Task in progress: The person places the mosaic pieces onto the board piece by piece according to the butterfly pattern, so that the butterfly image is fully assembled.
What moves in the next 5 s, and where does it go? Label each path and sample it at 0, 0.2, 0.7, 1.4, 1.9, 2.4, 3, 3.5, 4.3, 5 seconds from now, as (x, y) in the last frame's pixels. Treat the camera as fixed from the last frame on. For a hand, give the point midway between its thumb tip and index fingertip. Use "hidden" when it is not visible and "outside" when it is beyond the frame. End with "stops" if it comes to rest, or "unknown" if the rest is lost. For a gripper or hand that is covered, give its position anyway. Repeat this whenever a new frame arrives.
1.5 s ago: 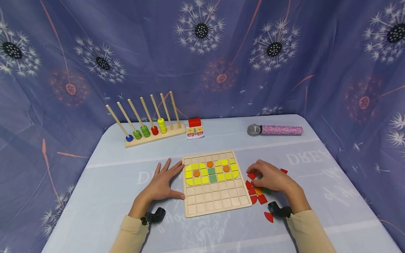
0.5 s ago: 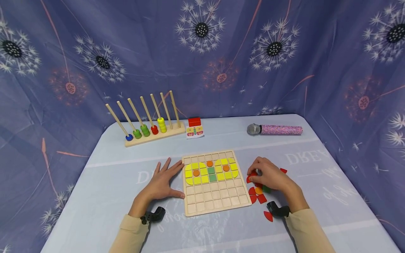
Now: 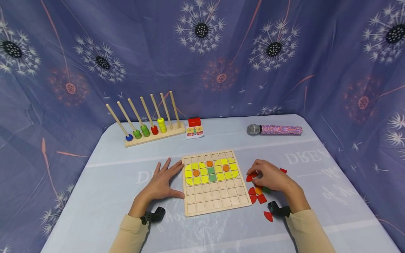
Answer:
red quarter-circle tile: (249, 179) (249, 178) (232, 177) (200, 185) (191, 189) stops
red square tile: (254, 174) (254, 174) (254, 174) (254, 174) (254, 174) (254, 174) (254, 174) (254, 173) (241, 171) (205, 185)
right hand: (250, 182) (250, 182) (233, 181) (202, 188) (192, 191) (189, 193) (218, 182) (252, 175) (243, 175) (206, 188)

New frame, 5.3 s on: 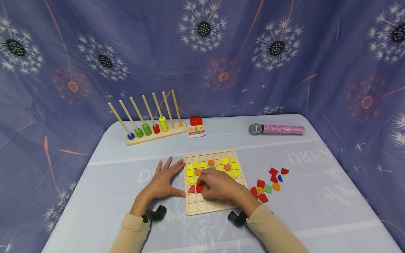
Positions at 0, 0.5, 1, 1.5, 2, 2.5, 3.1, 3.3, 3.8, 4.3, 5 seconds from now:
red square tile: (261, 183) (261, 183) (261, 183) (261, 183) (259, 180) (260, 177) (244, 177) (232, 178) (210, 184) (207, 186) (207, 186)
right hand: (202, 190) (201, 189) (228, 180) (260, 179) (260, 178) (260, 180) (242, 180) (229, 182) (208, 188) (207, 189) (243, 182)

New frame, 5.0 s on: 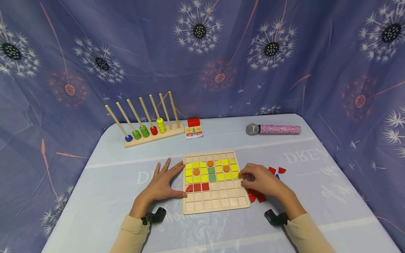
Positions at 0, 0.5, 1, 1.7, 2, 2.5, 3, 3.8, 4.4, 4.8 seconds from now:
green square tile: (266, 188) (266, 188) (265, 186) (239, 183) (227, 183) (215, 185) stops
right hand: (241, 182) (262, 185) (267, 189) (239, 186) (226, 187) (214, 188) (212, 188) (218, 187) (243, 185) (250, 192)

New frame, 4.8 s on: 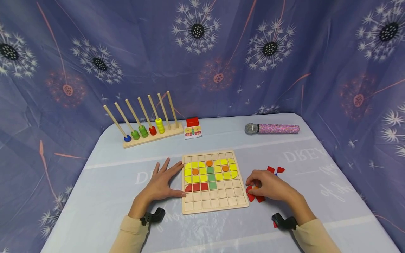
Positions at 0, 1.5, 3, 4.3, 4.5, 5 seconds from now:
red square tile: (260, 198) (260, 198) (261, 188) (226, 183) (222, 183) (220, 185)
right hand: (249, 192) (252, 189) (262, 193) (226, 189) (221, 188) (219, 189)

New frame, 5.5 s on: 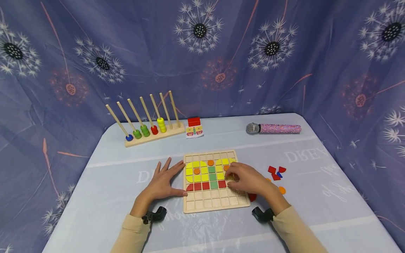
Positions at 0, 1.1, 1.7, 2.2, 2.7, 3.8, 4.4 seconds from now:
red square tile: (271, 169) (272, 169) (269, 168) (252, 173) (233, 180) (230, 183) (230, 183)
right hand: (227, 184) (273, 170) (270, 171) (252, 177) (232, 184) (240, 182) (271, 178)

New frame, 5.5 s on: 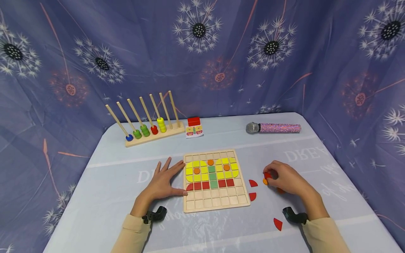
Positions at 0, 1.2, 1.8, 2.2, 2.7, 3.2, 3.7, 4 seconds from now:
red quarter-circle tile: (268, 176) (237, 181) stops
red quarter-circle tile: (278, 224) (278, 224) (278, 224) (278, 224) (266, 203) stops
red quarter-circle tile: (252, 196) (252, 196) (252, 196) (252, 196) (252, 196) (252, 196) (251, 190) (248, 176)
orange round tile: (282, 190) hidden hidden hidden hidden (290, 194) (262, 188) (262, 187)
right hand: (267, 179) (236, 186) (259, 197) (271, 210) (267, 192) (284, 202) (253, 186) (255, 183)

